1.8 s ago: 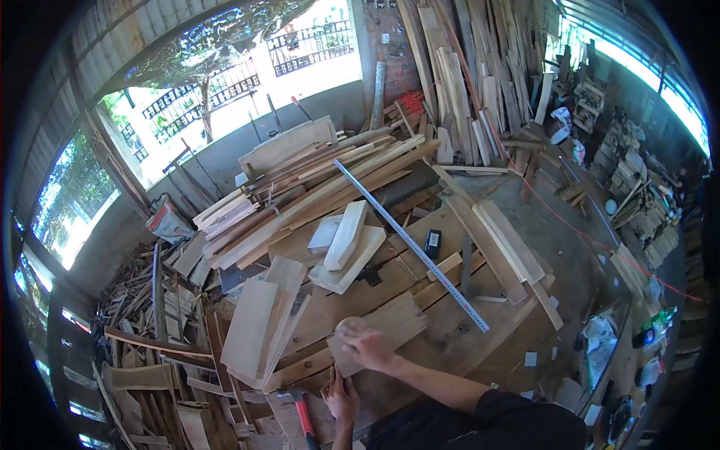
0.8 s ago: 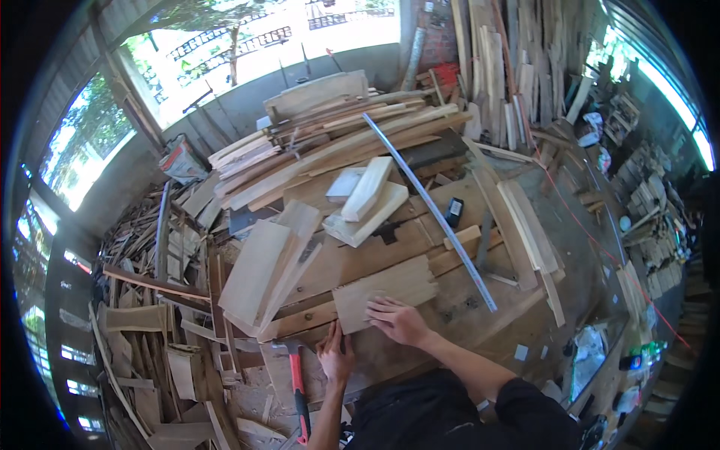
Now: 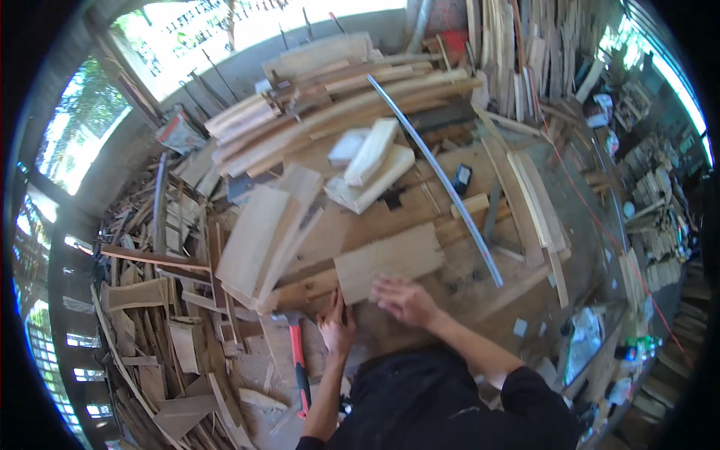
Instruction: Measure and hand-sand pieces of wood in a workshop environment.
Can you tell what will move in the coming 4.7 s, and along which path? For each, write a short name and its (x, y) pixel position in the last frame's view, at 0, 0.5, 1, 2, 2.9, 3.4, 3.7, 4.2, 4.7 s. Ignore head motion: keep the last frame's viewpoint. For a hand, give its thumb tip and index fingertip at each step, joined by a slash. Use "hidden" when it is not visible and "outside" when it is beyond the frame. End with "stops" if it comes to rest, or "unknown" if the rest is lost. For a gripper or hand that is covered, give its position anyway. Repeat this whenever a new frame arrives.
round sandpaper disc: (386, 288) (382, 253) (425, 227) (363, 276) (410, 230) (406, 276) (403, 270) (414, 228) (375, 245)
right hand: (382, 303)/(376, 290) (372, 272)/(371, 259) (408, 237)/(408, 228) (358, 292)/(353, 279) (399, 243)/(397, 244) (400, 293)/(395, 279) (392, 286)/(388, 272) (398, 244)/(395, 236) (370, 260)/(368, 256)

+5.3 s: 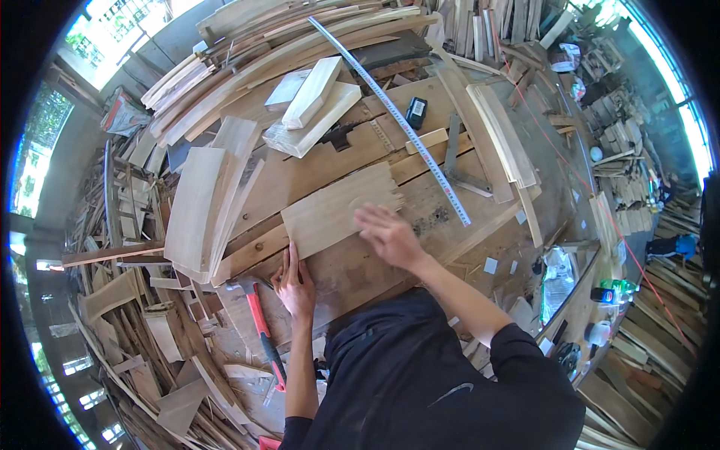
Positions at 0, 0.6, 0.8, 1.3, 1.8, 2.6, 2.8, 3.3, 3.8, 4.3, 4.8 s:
thick rectangular wooden block: (342, 209) (340, 209) (339, 208) (339, 209) (341, 205) (337, 208) (342, 206) (330, 216) (327, 227) (331, 239) (331, 239)
round sandpaper disc: (367, 215) (378, 200) (368, 175) (355, 171) (331, 233) (420, 198) stops
long steel ruler: (399, 117) (399, 117) (399, 117) (399, 117) (399, 117) (399, 117) (399, 117) (399, 117) (399, 117) (385, 95) (391, 81)
left hand: (302, 261)/(292, 242) (300, 262)/(291, 242) (302, 260)/(291, 240) (299, 262)/(290, 242) (299, 261)/(290, 241) (277, 234)/(266, 220) (285, 220)/(281, 216) (272, 249)/(262, 236) (274, 272)/(270, 265) (270, 260)/(262, 254) (411, 247)/(396, 214)
right hand: (360, 236)/(353, 222) (363, 216)/(358, 201) (352, 194)/(350, 183) (339, 195)/(337, 191) (328, 254)/(319, 236) (383, 177)/(394, 163) (377, 170)/(389, 163) (389, 197)/(387, 177) (411, 202)/(392, 193) (423, 155)/(432, 140) (418, 150)/(414, 150)

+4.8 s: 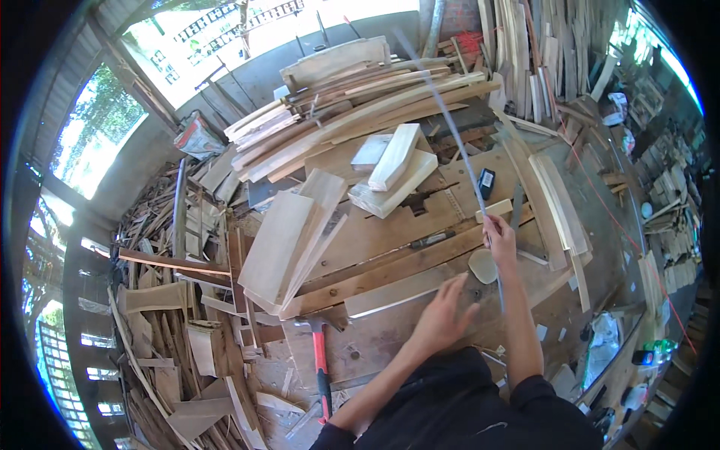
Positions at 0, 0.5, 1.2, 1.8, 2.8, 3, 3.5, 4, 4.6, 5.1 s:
long steel ruler: (464, 152) (507, 216) (508, 242) (492, 261) (486, 242) (490, 250) (484, 247) (494, 261) (497, 251) (518, 230)
left hand: (473, 307)/(463, 276) (397, 323)/(393, 327) (343, 303)/(337, 317) (341, 304)/(338, 312) (341, 297)/(340, 306) (342, 303)/(341, 312) (346, 308)/(344, 317) (343, 295)/(343, 303) (361, 318)/(359, 325) (445, 340)/(440, 339)
right hand: (485, 218)/(481, 218) (484, 236)/(482, 233) (472, 257)/(473, 255) (476, 266)/(478, 267) (471, 244)/(472, 253) (479, 249)/(479, 257) (472, 247)/(473, 256) (483, 258)/(485, 265) (496, 246)/(496, 242) (515, 229)/(507, 216)

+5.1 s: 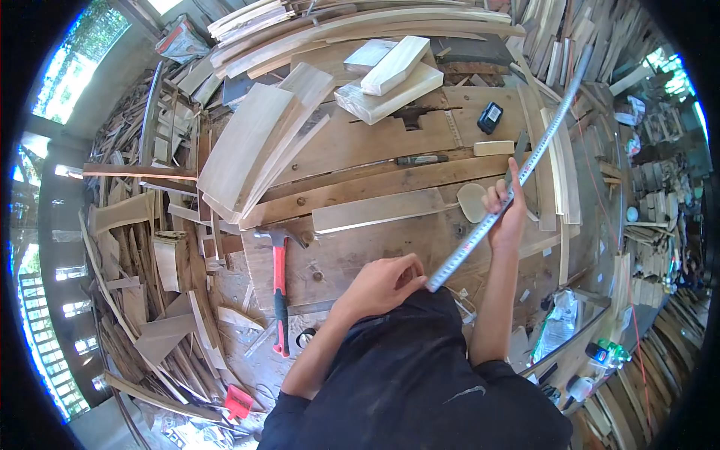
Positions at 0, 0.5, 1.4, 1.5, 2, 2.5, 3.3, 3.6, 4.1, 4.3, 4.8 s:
thick rectangular wooden block: (379, 213) (379, 213) (379, 213) (377, 217) (378, 240) (377, 226) (379, 206) stops
round sandpaper disc: (472, 202) (472, 202) (472, 202) (472, 202) (472, 202) (472, 202) (472, 202) (472, 201) (397, 211) (385, 208) (415, 210)
long steel ruler: (521, 178) (521, 165) stops
left hand: (421, 279)/(414, 276) (315, 227)/(312, 223) (322, 227)/(313, 211) (323, 230)/(313, 213) (330, 267)/(317, 249) (326, 251)/(316, 240) (339, 227)/(319, 214) (339, 230)/(315, 209) (396, 232)/(399, 200) (415, 231)/(406, 198) (437, 236)/(433, 197)
right hand: (519, 176)/(510, 159) (514, 196)/(525, 184) (429, 224)/(440, 190) (429, 227)/(441, 192) (436, 264)/(442, 239) (429, 255)/(434, 232) (433, 242)/(439, 215) (461, 213)/(470, 194) (405, 237)/(407, 211) (409, 236)/(434, 189) (414, 232)/(442, 193)

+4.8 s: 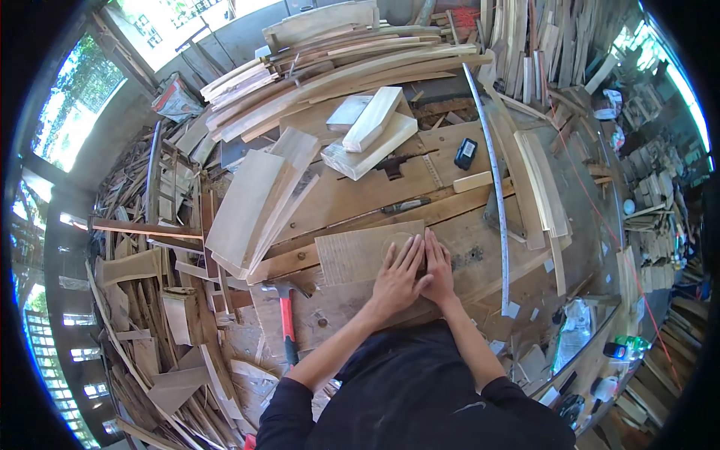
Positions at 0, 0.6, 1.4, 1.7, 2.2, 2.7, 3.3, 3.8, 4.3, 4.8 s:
round sandpaper disc: (404, 251) (375, 227) (373, 252) (392, 228) (334, 237) (351, 253) (401, 242) (385, 252) (402, 241) (356, 249)
left hand: (428, 272)/(419, 237) (414, 248)/(392, 215) (395, 269)/(378, 233) (422, 249)/(402, 214) (366, 257)/(349, 226) (380, 274)/(361, 242) (422, 261)/(407, 226) (400, 272)/(392, 238) (423, 264)/(410, 230) (373, 270)/(363, 239)
right hand: (407, 271)/(427, 231) (401, 273)/(425, 228) (399, 275)/(426, 229) (401, 270)/(425, 228) (395, 276)/(422, 229) (394, 276)/(421, 229) (407, 266)/(423, 230) (399, 273)/(421, 231) (405, 267)/(421, 230) (398, 274)/(420, 231)

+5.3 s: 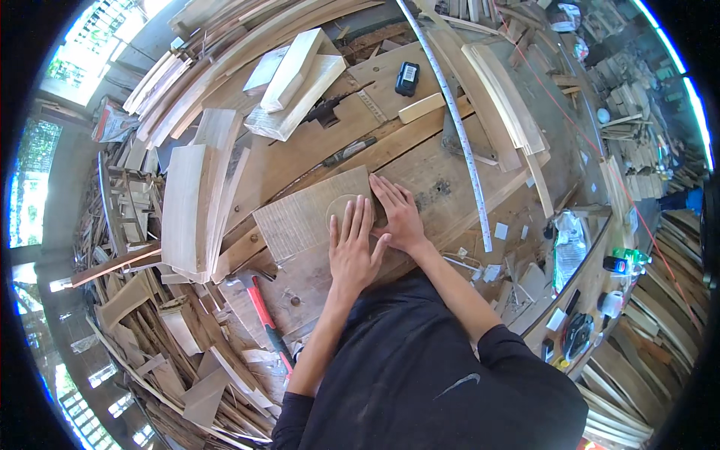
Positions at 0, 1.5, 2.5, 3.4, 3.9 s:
round sandpaper disc: (349, 216) (297, 247) (286, 199) (341, 183) (276, 231)
left hand: (388, 235)/(364, 201) (338, 257)/(306, 231) (328, 202)/(305, 178) (378, 202)/(357, 172) (320, 249)/(294, 218)

